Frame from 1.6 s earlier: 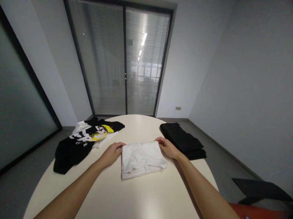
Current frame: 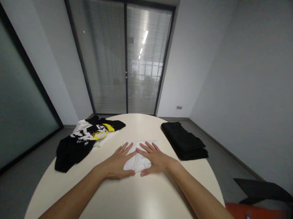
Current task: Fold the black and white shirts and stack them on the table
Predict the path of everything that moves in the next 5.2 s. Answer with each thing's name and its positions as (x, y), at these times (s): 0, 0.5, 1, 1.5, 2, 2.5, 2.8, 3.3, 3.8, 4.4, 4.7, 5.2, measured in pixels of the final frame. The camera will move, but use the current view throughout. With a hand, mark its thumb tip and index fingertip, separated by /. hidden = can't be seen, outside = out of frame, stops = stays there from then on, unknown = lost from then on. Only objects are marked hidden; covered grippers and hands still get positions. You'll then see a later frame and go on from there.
folded white shirt: (141, 157) (143, 153) (143, 157) (145, 158) (146, 158) (147, 160) (156, 158) (180, 124) (186, 133) (186, 129) stops
black shirt with white and yellow print: (86, 139) (86, 139) (86, 139) (86, 139) (86, 139) (86, 139) (86, 139) (86, 139) (86, 139) (85, 139) (92, 140) (123, 147)
crumpled white shirt: (83, 125) (83, 125) (83, 125) (83, 125) (83, 125) (83, 125) (83, 125) (83, 125) (83, 125) (83, 125) (88, 126) (109, 132)
left hand: (132, 174)/(137, 151) (138, 161)/(140, 146) (139, 160)/(141, 145) (140, 162)/(142, 146) (141, 163)/(142, 148) (145, 167)/(144, 149) (145, 166)/(143, 148) (145, 165)/(143, 148) (144, 164)/(143, 148) (95, 134)/(93, 128) (106, 134)/(110, 129) (131, 159)/(138, 149)
right hand: (142, 178)/(137, 149) (153, 144)/(151, 137) (146, 150)/(145, 142) (145, 149)/(145, 142) (146, 149)/(146, 141) (149, 146)/(153, 144) (157, 141)/(160, 138) (178, 113)/(181, 113) (172, 127)/(175, 126) (158, 136)/(157, 133) (150, 147)/(149, 138) (144, 152)/(140, 146)

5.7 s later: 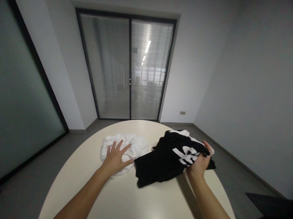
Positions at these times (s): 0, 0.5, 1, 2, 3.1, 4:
black shirt with white and yellow print: (173, 158) (157, 171) (153, 169) (149, 160) (161, 180) (160, 192)
crumpled white shirt: (123, 151) (98, 143) (103, 141) stops
left hand: (132, 161)/(130, 146) (112, 142)/(103, 136) (139, 164)/(138, 149) (141, 160)/(146, 152) (148, 201)/(153, 165) (144, 167)/(146, 165)
right hand: (196, 145)/(199, 139) (159, 161)/(161, 145) (160, 152)/(163, 148) (154, 165)/(149, 151) (196, 148)/(174, 160) (165, 167)/(172, 163)

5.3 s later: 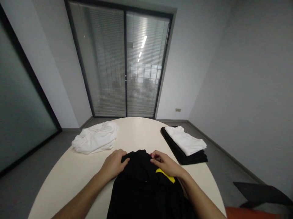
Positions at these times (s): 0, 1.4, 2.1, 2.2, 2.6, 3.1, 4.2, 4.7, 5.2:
black shirt with white and yellow print: (142, 189) (133, 178) (139, 178) (139, 176) (138, 176) (137, 171) (137, 158) (138, 147) (138, 144)
left hand: (128, 158)/(127, 159) (111, 128)/(113, 125) (137, 163)/(134, 151) (136, 161)/(134, 150) (128, 150)/(127, 142) (115, 138)/(120, 132) (132, 159)/(129, 149) (131, 146)/(130, 143) (128, 167)/(128, 166)
right hand: (150, 160)/(152, 160) (166, 138)/(165, 137) (152, 156)/(156, 146) (152, 154)/(155, 145) (153, 151)/(155, 144) (163, 141)/(160, 138) (144, 157)/(151, 148) (147, 145)/(150, 141) (153, 161)/(153, 162)

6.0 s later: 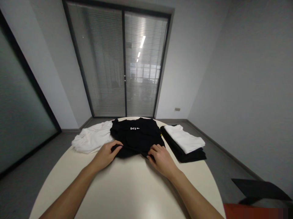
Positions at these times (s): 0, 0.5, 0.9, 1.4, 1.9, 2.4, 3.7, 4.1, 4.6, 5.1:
black shirt with white and yellow print: (137, 139) (136, 158) (136, 159) (135, 166) (135, 168) (135, 171) (135, 167) (135, 167) (135, 164) (136, 163)
left hand: (121, 146)/(123, 146) (119, 178)/(117, 183) (131, 178)/(128, 151) (126, 205)/(124, 167) (131, 152)/(129, 143) (126, 164)/(121, 151) (133, 147)/(127, 141) (134, 149)/(130, 141) (158, 139)/(157, 133) (157, 139)/(153, 134)
right hand: (149, 156)/(149, 156) (145, 202)/(147, 202) (142, 176)/(143, 152) (143, 205)/(144, 166) (138, 182)/(136, 163) (137, 215)/(131, 182) (168, 124)/(167, 124) (167, 129)/(165, 125) (167, 127)/(165, 120) (160, 133)/(156, 124)

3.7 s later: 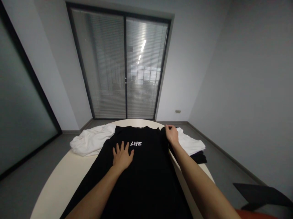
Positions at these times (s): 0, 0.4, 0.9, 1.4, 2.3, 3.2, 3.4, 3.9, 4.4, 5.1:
black shirt with white and yellow print: (135, 170) (135, 170) (135, 167) (137, 166) (136, 166) (135, 165) (135, 166) (135, 165) (135, 165) (129, 165)
left hand: (133, 150)/(128, 143) (135, 151)/(130, 144) (159, 142)/(157, 135) (157, 142)/(154, 137) (144, 145)/(142, 139) (145, 146)/(146, 142) (149, 150)/(151, 144) (149, 151)/(150, 143) (150, 150)/(151, 143) (139, 137)/(141, 134)
right hand: (168, 127)/(167, 127) (167, 132)/(166, 128) (167, 130)/(166, 123) (161, 136)/(156, 127) (153, 140)/(152, 140) (156, 139)/(156, 135) (155, 142)/(156, 137) (162, 140)/(160, 137) (161, 142)/(158, 136) (140, 145)/(140, 134)

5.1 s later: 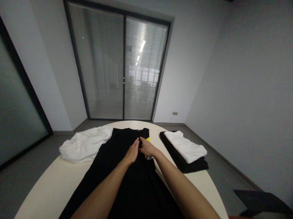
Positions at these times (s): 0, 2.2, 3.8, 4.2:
black shirt with white and yellow print: (126, 173) (124, 179) hidden (120, 183)
left hand: (137, 141)/(139, 138) (142, 151)/(143, 142) unknown
right hand: (139, 150)/(138, 138) outside unknown

